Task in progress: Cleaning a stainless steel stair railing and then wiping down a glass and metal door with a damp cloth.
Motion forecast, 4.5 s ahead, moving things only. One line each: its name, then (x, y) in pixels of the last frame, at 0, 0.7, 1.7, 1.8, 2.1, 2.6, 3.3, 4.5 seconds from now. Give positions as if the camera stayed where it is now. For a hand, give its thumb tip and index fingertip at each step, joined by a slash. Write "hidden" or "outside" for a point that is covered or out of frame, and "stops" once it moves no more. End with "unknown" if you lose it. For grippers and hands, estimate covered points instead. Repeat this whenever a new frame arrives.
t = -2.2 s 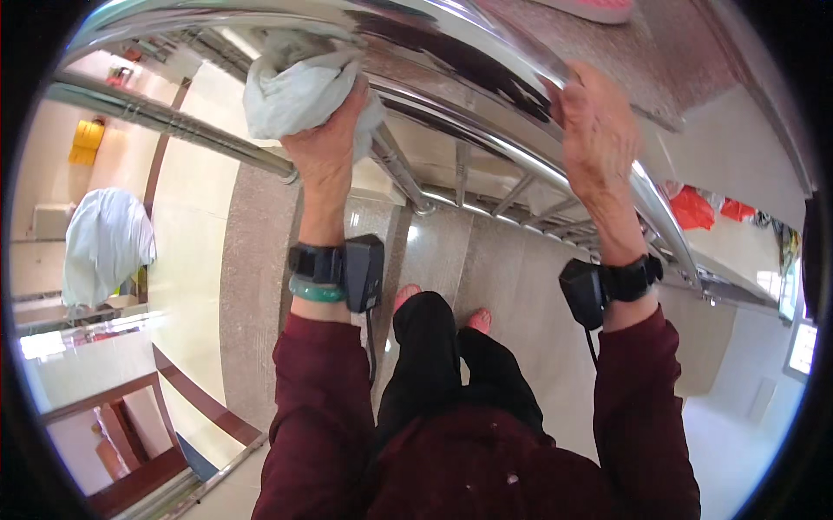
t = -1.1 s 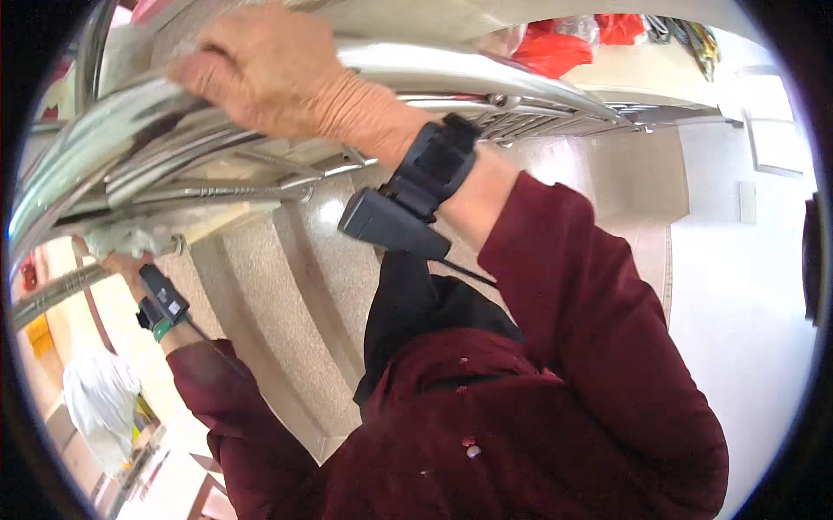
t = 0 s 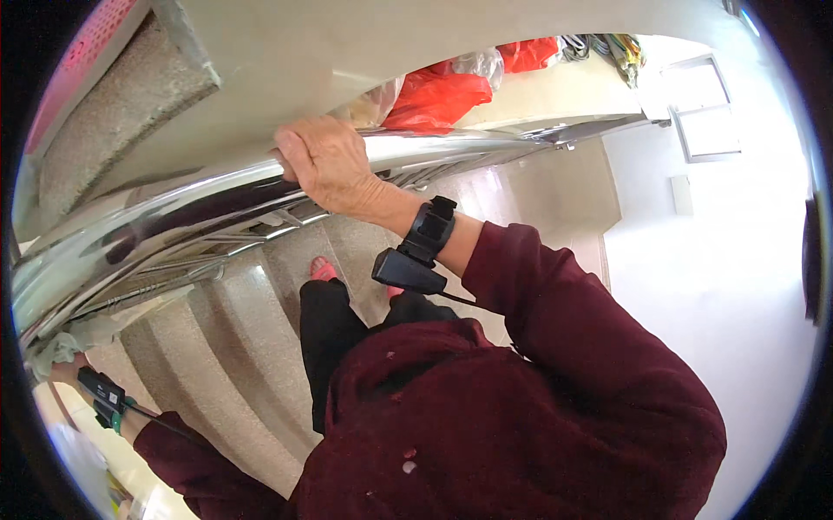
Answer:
white cleaning cloth: hidden (177, 248) (290, 190) (294, 190) (374, 208) (403, 144) (405, 146) (461, 142)
right hand: (280, 150)/(284, 153) (268, 152)/(284, 141) (506, 307)/(494, 319) (504, 296)/(492, 306) (497, 269)/(485, 280) (488, 313)/(477, 322) (487, 297)/(480, 302) (513, 220)/(507, 225)

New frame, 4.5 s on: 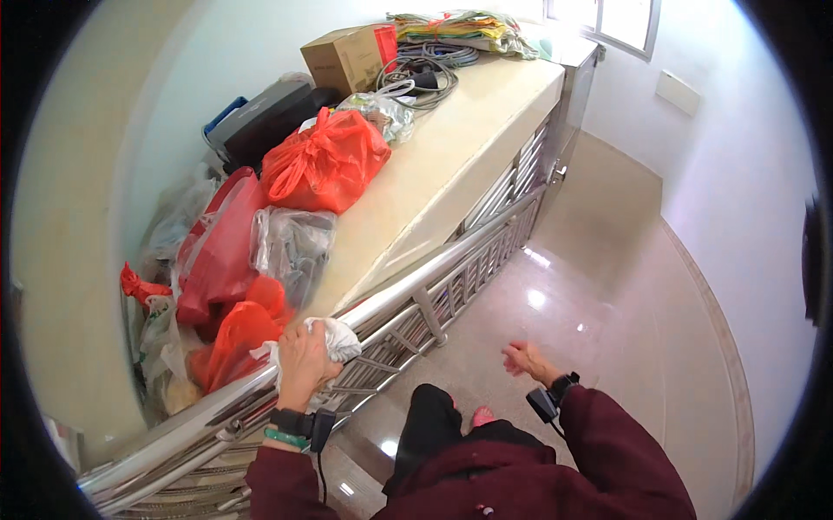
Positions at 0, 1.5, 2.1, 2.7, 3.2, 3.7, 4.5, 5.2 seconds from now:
white cleaning cloth: (328, 342) (306, 371) (348, 340) (399, 303) (396, 306) (385, 318) stops
small red plastic bag: (243, 338) (223, 334) (239, 336) stops
left hand: (334, 363)/(318, 336) (272, 380)/(230, 341) (260, 380)/(241, 372) (270, 378)/(251, 377) (278, 381)/(254, 377) (275, 383)/(251, 379) (272, 379)/(251, 379) (272, 377)/(250, 380)
right hand: (506, 349)/(505, 357) (318, 387)/(282, 351) (359, 343)/(334, 324) (409, 313)/(401, 283) (411, 313)/(399, 284) (395, 328)/(381, 300) (383, 326)/(376, 301) (383, 324)/(376, 300)

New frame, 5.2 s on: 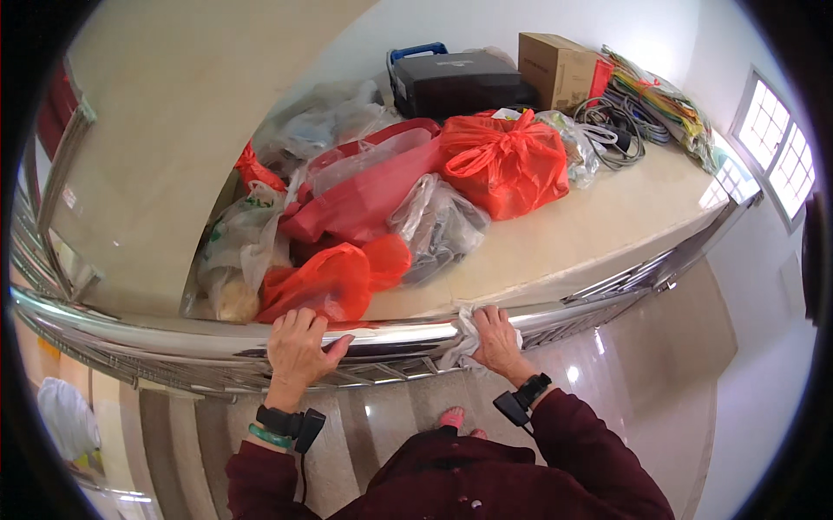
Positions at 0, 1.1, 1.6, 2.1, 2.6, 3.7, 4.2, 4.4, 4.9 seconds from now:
white cleaning cloth: (470, 338) (427, 341) (455, 330) (527, 330) (552, 338) (473, 364) (487, 350) (535, 361) (560, 316)
left hand: (347, 338)/(323, 329) (330, 317)/(318, 295) (327, 323)/(314, 305) (318, 326)/(307, 312) (315, 331)/(308, 311) (283, 325)/(272, 312) (309, 312)/(299, 295) (305, 305)/(291, 291) (298, 309)/(279, 300)
right hand: (468, 342)/(477, 317) (430, 349)/(426, 324) (455, 344)/(459, 321) (520, 330)/(523, 314) (551, 333)/(561, 338) (451, 368)/(452, 365) (482, 363)/(478, 342) (534, 358)/(539, 345) (548, 331)/(561, 304)

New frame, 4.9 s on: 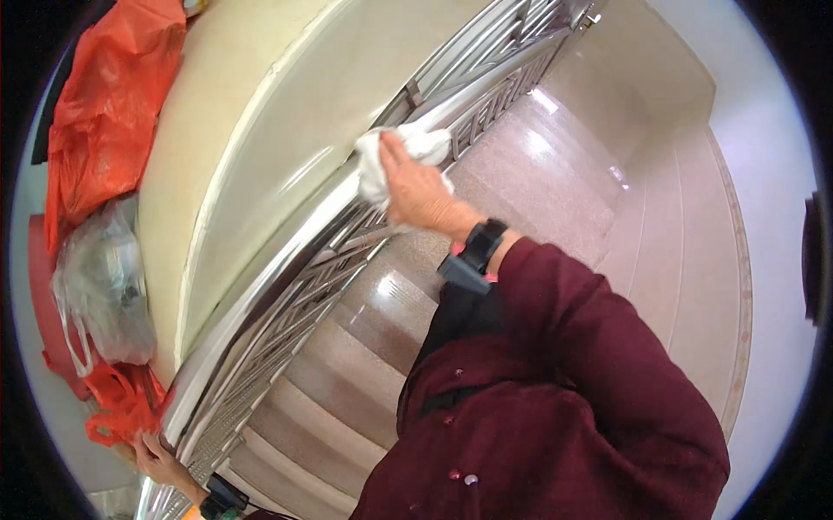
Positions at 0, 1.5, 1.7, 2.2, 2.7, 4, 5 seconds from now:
white cleaning cloth: (397, 162) (487, 75) (487, 75) (489, 80) (527, 56) (498, 99) (548, 111)
left hand: (145, 433)/(139, 430) (413, 177)/(394, 172) (401, 173)/(391, 176) (351, 218)/(352, 221) (349, 222)/(335, 219) (425, 163)/(419, 161) (428, 148)/(401, 157)
right hand: (393, 199)/(385, 145) (483, 85)/(474, 66) (473, 90)/(475, 67) (490, 89)/(479, 70) (521, 65)/(515, 44) (494, 102)/(490, 96) (542, 99)/(541, 94)

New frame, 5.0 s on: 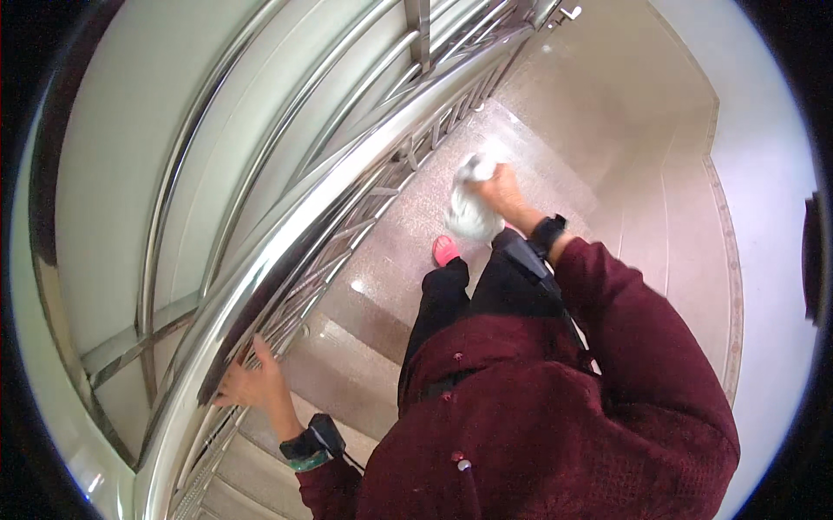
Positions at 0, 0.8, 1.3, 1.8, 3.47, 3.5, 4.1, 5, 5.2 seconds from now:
white cleaning cloth: (472, 201) (474, 43) (449, 65) (496, 43) (514, 37) (513, 37) (505, 38) (545, 41) (563, 34)
left hand: (253, 336)/(223, 353) (265, 271)/(248, 281) (261, 273)/(248, 289) (258, 288)/(239, 303) (309, 251)/(270, 250) (306, 256)/(268, 256) (315, 240)/(276, 254) (559, 62)/(534, 29) (562, 42)/(548, 21)
right hand: (462, 181)/(463, 168) (450, 50)/(458, 38) (430, 91)/(426, 76) (476, 46)/(482, 39) (506, 36)/(504, 29) (506, 38)/(504, 29) (496, 55)/(491, 40) (545, 19)/(529, 27) (576, 27)/(557, 27)

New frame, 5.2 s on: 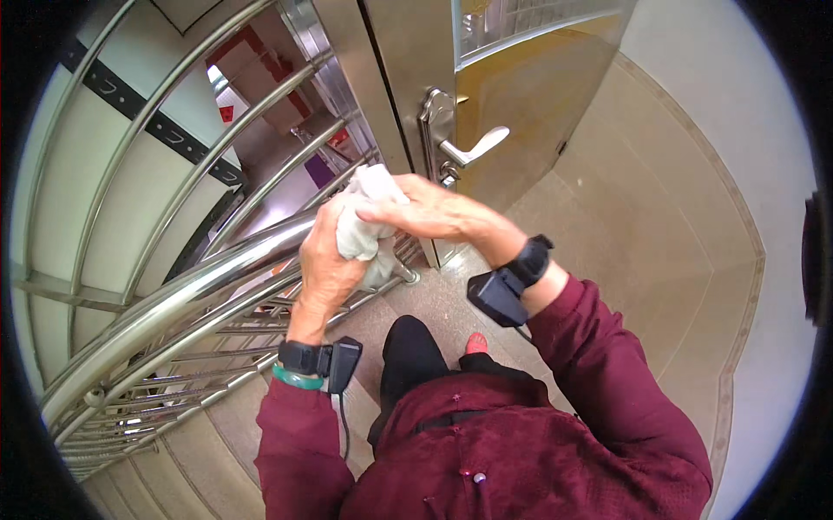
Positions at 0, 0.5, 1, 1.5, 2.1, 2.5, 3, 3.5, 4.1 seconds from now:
white cleaning cloth: (368, 221) (347, 210) (348, 208) (354, 208) (347, 204) (338, 199) (357, 194) (325, 211) (317, 233)
glass and metal door: (510, 97) (510, 97) (510, 97) (510, 97) (655, 182) (676, 242) (680, 238) (683, 234) (678, 204)
left hand: (385, 236)/(344, 189) (338, 223)/(311, 209) (335, 219)/(309, 206) (341, 220)/(314, 206) (332, 218)/(303, 200) (327, 209)/(300, 191) (342, 200)/(314, 187) (314, 215)/(287, 186) (303, 238)/(274, 211)
right hand: (363, 206)/(355, 204) (472, 166)/(474, 162) (461, 167)/(462, 164) (482, 181)/(484, 179) (631, 294)/(651, 269) (632, 322)/(642, 312) (687, 332)/(691, 323) (689, 301)/(700, 311) (691, 319)/(690, 325)

